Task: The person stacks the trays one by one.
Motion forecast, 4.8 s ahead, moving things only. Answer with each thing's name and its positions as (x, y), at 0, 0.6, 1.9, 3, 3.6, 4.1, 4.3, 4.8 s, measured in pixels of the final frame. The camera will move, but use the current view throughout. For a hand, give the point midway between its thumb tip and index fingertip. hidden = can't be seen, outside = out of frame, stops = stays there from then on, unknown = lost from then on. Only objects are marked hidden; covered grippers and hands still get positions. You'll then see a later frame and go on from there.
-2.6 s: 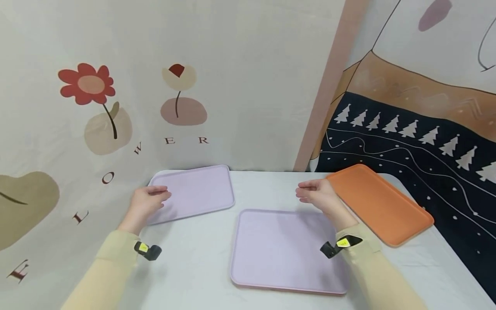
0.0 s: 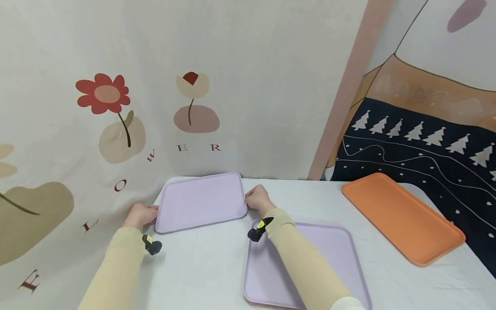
lavender plastic tray: (201, 201) (201, 202) (215, 189) (253, 185) (274, 187) (288, 191) (294, 193) (303, 201)
left hand: (150, 212) (149, 212) (155, 198) (191, 190) (209, 188) (219, 190) (223, 193) (230, 200)
right hand: (239, 201) (241, 201) (258, 189) (303, 190) (327, 197) (344, 204) (351, 208) (362, 218)

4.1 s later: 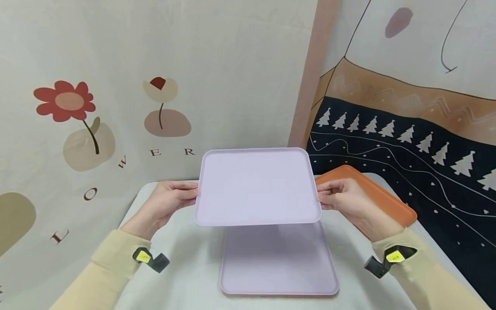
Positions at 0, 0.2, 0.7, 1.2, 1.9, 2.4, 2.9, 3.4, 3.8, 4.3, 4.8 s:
lavender plastic tray: (257, 186) (262, 188) (271, 194) (277, 203) (277, 222) (276, 235) (277, 241) (278, 243) (277, 247) (278, 251) (278, 251)
left hand: (192, 191) (196, 193) (203, 199) (209, 206) (211, 224) (213, 238) (214, 243) (215, 247) (215, 249) (217, 255) (217, 254)
right hand: (309, 195) (315, 197) (325, 206) (331, 216) (331, 236) (328, 249) (328, 254) (329, 257) (328, 260) stops

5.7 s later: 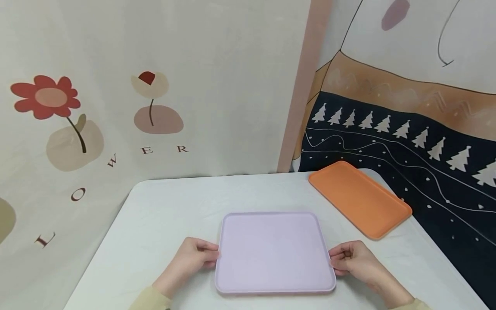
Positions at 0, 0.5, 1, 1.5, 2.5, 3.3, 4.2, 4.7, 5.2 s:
left hand: (212, 255) (212, 255) (210, 252) (198, 246) (264, 181) (301, 173) stops
right hand: (324, 261) (325, 262) (329, 256) (381, 220) (397, 224) (393, 227) (387, 226) (385, 225) (392, 223)

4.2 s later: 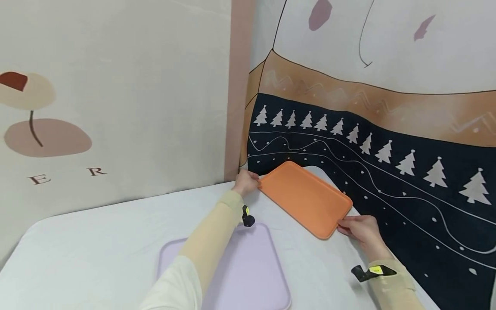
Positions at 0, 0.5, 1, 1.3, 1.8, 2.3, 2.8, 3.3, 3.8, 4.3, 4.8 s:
orange plastic tray: (305, 198) (298, 200) (299, 203) (297, 206) (290, 203) (279, 202) (265, 202) (249, 208) (235, 221) (226, 233) (220, 245)
left hand: (253, 181) (252, 179) (250, 182) (245, 187) (233, 189) (218, 193) (199, 197) (179, 209) (158, 229) (144, 243) (137, 258)
right hand: (333, 222) (331, 222) (337, 220) (337, 218) (333, 210) (324, 204) (310, 200) (298, 201) (286, 208) (279, 216) (273, 228)

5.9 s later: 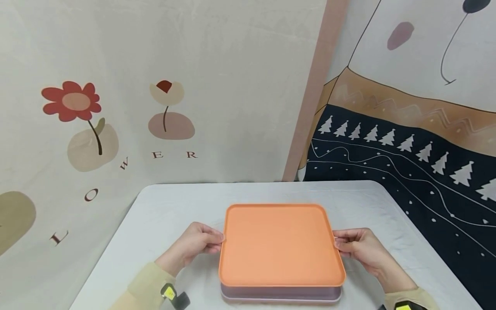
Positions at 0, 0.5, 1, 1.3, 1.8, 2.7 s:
orange plastic tray: (281, 244) (280, 249) (281, 254) stops
left hand: (217, 240) (218, 245) (219, 249) stops
right hand: (324, 241) (324, 246) (325, 252) stops

